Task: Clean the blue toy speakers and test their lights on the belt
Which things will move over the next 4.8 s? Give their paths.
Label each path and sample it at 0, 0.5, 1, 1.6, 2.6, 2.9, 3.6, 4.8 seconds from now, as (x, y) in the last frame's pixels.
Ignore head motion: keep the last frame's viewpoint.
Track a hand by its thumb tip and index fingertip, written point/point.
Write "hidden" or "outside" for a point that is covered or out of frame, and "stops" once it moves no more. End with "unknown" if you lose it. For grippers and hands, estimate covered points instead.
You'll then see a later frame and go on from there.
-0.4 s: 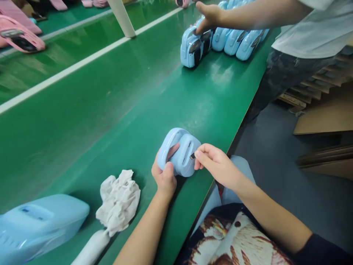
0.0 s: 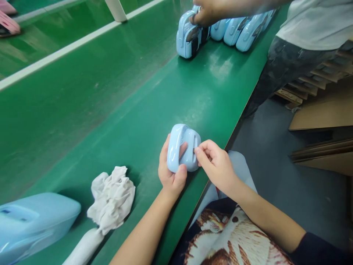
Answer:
light blue toy speaker with handle: (184, 148) (184, 148) (188, 148) (187, 149) (183, 151) (182, 158) (175, 157) hidden
small black USB plug: (195, 151) (195, 150) (203, 149) (200, 148) hidden hidden hidden hidden
left hand: (181, 166)/(183, 147) (182, 165)/(184, 147) (191, 168)/(192, 147) (187, 167)/(188, 147) (182, 171)/(186, 149) (180, 177)/(184, 153) (156, 168)/(167, 149) unknown
right hand: (195, 149)/(199, 157) (197, 153)/(195, 149) (203, 148)/(205, 148) (204, 148)/(206, 139) (195, 148)/(198, 139) (191, 148)/(193, 139) (186, 145)/(184, 134) unknown

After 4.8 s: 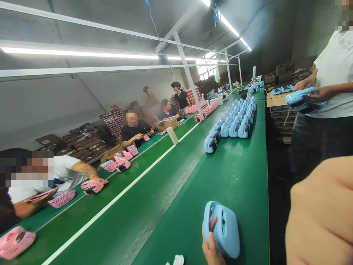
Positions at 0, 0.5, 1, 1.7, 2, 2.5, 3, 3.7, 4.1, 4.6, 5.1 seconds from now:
light blue toy speaker with handle: hidden (224, 230) (221, 231) (218, 222) (219, 222) (220, 226) (222, 227) (223, 227) (223, 225) stops
small black USB plug: hidden (226, 223) (222, 224) (221, 216) (222, 217) hidden hidden hidden hidden hidden hidden

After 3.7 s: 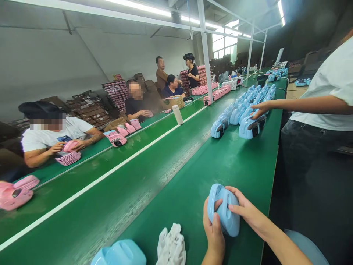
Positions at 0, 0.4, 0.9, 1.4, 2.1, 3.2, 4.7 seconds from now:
light blue toy speaker with handle: (224, 210) (224, 208) (224, 206) (224, 206) (230, 207) (233, 213) (233, 214)
left hand: (215, 213)/(220, 203) (215, 212)/(221, 202) (216, 210)/(222, 200) (218, 211)/(223, 201) (231, 219)/(219, 195) (209, 202)/(218, 192) (214, 204)/(221, 192)
right hand: (230, 204)/(224, 190) (230, 205)/(226, 189) (230, 204)/(227, 188) (229, 204)/(227, 188) (232, 201)/(231, 188) stops

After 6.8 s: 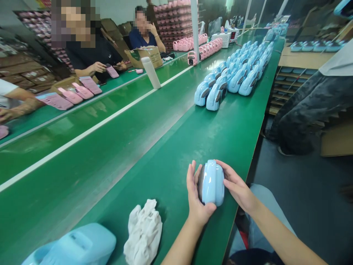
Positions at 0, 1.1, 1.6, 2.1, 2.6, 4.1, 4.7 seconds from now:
light blue toy speaker with handle: (211, 183) (203, 183) (202, 182) (207, 183) (207, 182) (209, 182) (210, 182)
left hand: (213, 211)/(190, 167) (189, 194)/(193, 171) (191, 193)/(193, 170) (202, 200)/(202, 171) (201, 198)/(199, 174) (207, 200)/(207, 179) (212, 203)/(209, 179)
right hand: (223, 179)/(217, 163) (210, 179)/(209, 161) (214, 182)/(214, 179) (215, 182)/(217, 185) (222, 164)/(223, 167) stops

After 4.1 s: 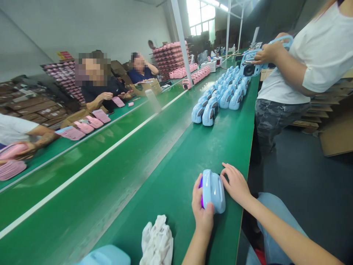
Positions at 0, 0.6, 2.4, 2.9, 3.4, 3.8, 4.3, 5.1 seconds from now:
light blue toy speaker with handle: (213, 191) (214, 192) (219, 187) (177, 200) (128, 214) stops
light blue toy speaker with handle: hidden hidden (220, 118) (220, 118) (220, 118) (220, 118) (217, 117) (225, 162)
small black USB plug: hidden hidden hidden (222, 176) (221, 174) (225, 163) (227, 160) (232, 153)
left hand: (210, 204)/(209, 186) (215, 205)/(211, 187) (225, 205)/(223, 193) unknown
right hand: (222, 175)/(222, 177) (222, 175)/(223, 177) (223, 178)/(223, 178) (225, 177)/(225, 179) (225, 174)/(223, 176) (227, 162)/(226, 164) (213, 116)/(217, 117) (235, 154)/(236, 151)

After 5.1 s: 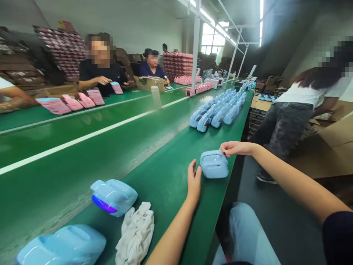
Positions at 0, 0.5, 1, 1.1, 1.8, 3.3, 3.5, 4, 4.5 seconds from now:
light blue toy speaker with handle: (214, 164) (202, 171) (202, 170) (203, 170) (206, 172) (201, 170) (201, 169) (204, 171) (207, 173)
small black USB plug: (224, 154) (224, 159) (213, 172) (212, 171) (217, 177) (206, 169) (207, 169) hidden hidden
left hand: (200, 168)/(198, 162) (196, 167)/(196, 168) (199, 169)/(200, 165) (200, 169)/(201, 165) (207, 173)/(207, 168) (196, 167)/(198, 165) (196, 167)/(198, 165) (202, 168)/(202, 166) (209, 170)/(210, 169)
right hand: (227, 154)/(227, 153) (225, 161)/(225, 163) (213, 171)/(213, 176) (213, 170)/(213, 176) (216, 175)/(217, 180) (207, 170)/(212, 159) (208, 170)/(212, 159) (211, 172)/(213, 160) (224, 169)/(219, 163)

